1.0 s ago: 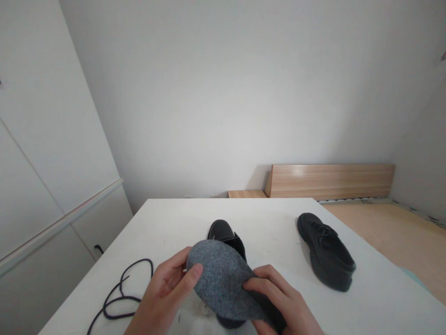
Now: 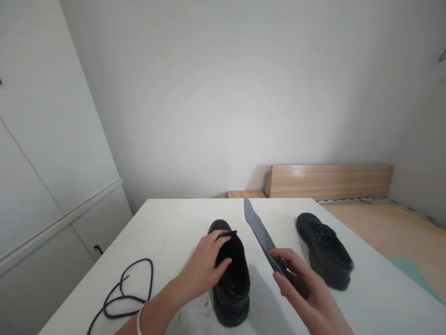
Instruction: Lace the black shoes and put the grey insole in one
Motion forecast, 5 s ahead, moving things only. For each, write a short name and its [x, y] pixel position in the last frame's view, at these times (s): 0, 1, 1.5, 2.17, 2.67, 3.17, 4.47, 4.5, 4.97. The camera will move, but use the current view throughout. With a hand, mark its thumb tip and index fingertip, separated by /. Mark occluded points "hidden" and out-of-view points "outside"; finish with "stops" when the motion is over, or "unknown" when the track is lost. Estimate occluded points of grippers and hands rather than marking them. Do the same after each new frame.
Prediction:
grey insole: [268, 246] [220, 258] hidden hidden hidden hidden hidden hidden hidden
black shoelace: [123, 296] [123, 296] [123, 296] [123, 296] [123, 296] [123, 296] [129, 303] [130, 303] [186, 293]
black shoe: [230, 273] [221, 276] [223, 277] [227, 274] stops
left hand: [228, 261]/[233, 239] [211, 262]/[226, 229] [212, 261]/[226, 229] [213, 259]/[227, 228] [215, 258]/[228, 228] [214, 258]/[229, 228] [120, 279]/[118, 287] [121, 278]/[119, 286] [196, 271]/[193, 278]
right hand: [275, 270]/[269, 257] [230, 269]/[231, 267] [222, 250]/[219, 254] [233, 270]/[230, 267] [232, 269]/[232, 267] [230, 275]/[221, 260] [232, 282]/[221, 271] [232, 282]/[221, 271] [198, 273]/[184, 258]

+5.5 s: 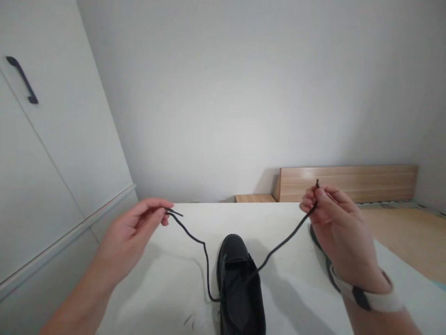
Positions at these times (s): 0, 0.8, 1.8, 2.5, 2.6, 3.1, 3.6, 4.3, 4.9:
black shoelace: [226, 298] [233, 253] [234, 240] [234, 240] [234, 241] [233, 241] [236, 259] [237, 251] [238, 251]
left hand: [167, 210]/[171, 206] [161, 210]/[159, 208] [222, 254]/[220, 258] [218, 258]/[219, 261] [217, 260]/[219, 262] [222, 257]/[226, 261] [224, 256]/[229, 263] [226, 254]/[230, 259] [241, 227]/[239, 226]

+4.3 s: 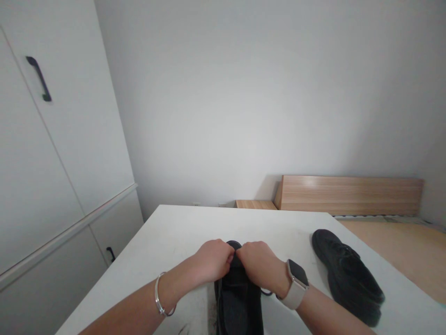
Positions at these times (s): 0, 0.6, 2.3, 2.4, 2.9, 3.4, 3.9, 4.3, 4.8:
black shoelace: [237, 260] [239, 261] [238, 230] [237, 230] [239, 221] [255, 240] [245, 261] [239, 264] [238, 263]
left hand: [226, 262]/[229, 268] [243, 236]/[240, 234] [240, 269]/[253, 268] [257, 282]/[252, 268] [260, 277]/[252, 258] [264, 200]/[263, 204] [190, 184]/[191, 181] [146, 223]/[149, 225] [208, 251]/[209, 256]
right hand: [248, 259]/[244, 265] [239, 240]/[240, 237] [243, 174]/[247, 170] [240, 170]/[244, 165] [234, 155]/[232, 152] [263, 165]/[267, 160] [350, 186]/[351, 193] [357, 255]/[357, 258] [271, 266]/[267, 268]

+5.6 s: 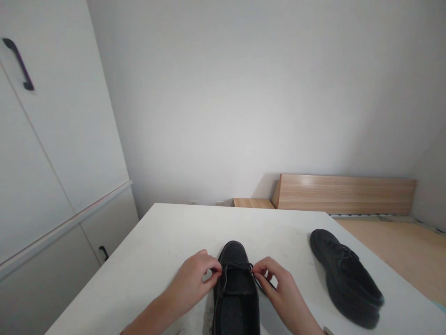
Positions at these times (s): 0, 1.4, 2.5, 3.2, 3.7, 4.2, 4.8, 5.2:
black shoelace: [236, 266] [242, 268] [250, 288] [252, 275] [241, 278] [237, 273] stops
left hand: [218, 272]/[223, 277] [224, 277]/[230, 281] [229, 232]/[233, 235] [260, 233]/[264, 237] [229, 225]/[235, 227] [159, 245]/[161, 247] [206, 268]/[210, 273] [220, 281]/[225, 287]
right hand: [257, 271]/[254, 276] [258, 279]/[245, 273] [270, 238]/[265, 241] [271, 236]/[267, 232] [285, 233]/[282, 236] [329, 270]/[324, 269] [266, 280]/[265, 290] [260, 282]/[260, 294]

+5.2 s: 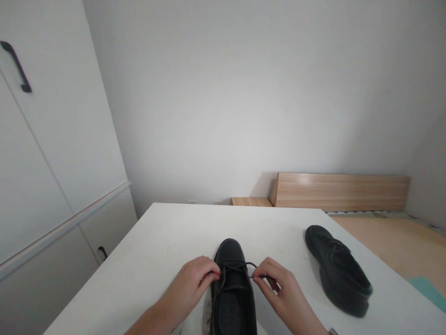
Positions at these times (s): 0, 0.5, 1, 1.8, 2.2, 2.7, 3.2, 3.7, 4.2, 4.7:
black shoelace: [233, 266] [233, 267] [235, 268] [243, 265] [242, 263] [244, 265] [236, 267] [232, 272] stops
left hand: [216, 274]/[221, 281] [218, 274]/[224, 278] [222, 280]/[229, 286] [237, 242]/[239, 249] [247, 244]/[248, 249] [246, 251]/[247, 251] [239, 247]/[244, 253] [186, 252]/[191, 253] [213, 273]/[214, 281] [216, 283]/[222, 289]
right hand: [254, 274]/[254, 286] [252, 276]/[245, 282] [252, 279]/[239, 281] [248, 247]/[250, 256] [247, 246]/[245, 252] [249, 250]/[246, 244] [259, 244]/[257, 246] [288, 262]/[285, 265] [257, 278]/[256, 289] [255, 279]/[249, 288]

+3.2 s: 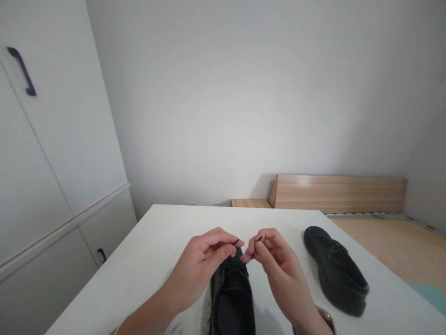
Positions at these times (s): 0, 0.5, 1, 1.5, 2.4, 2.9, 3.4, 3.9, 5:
black shoelace: [235, 264] [231, 271] [232, 271] [233, 271] [233, 267] [235, 267] [238, 265] [241, 269] [233, 275]
left hand: [237, 245]/[243, 251] [186, 252]/[191, 253] [213, 272]/[214, 280] [216, 282]/[222, 288] [222, 286]/[232, 288] [232, 250]/[237, 259] [246, 258]/[242, 258] [249, 272]/[246, 280] [204, 272]/[200, 277]
right hand: [257, 242]/[255, 244] [285, 260]/[283, 264] [256, 276]/[255, 287] [254, 277]/[248, 286] [253, 286]/[237, 286] [248, 254]/[245, 262] [243, 259]/[245, 265] [247, 259]/[240, 269] [271, 270]/[273, 280]

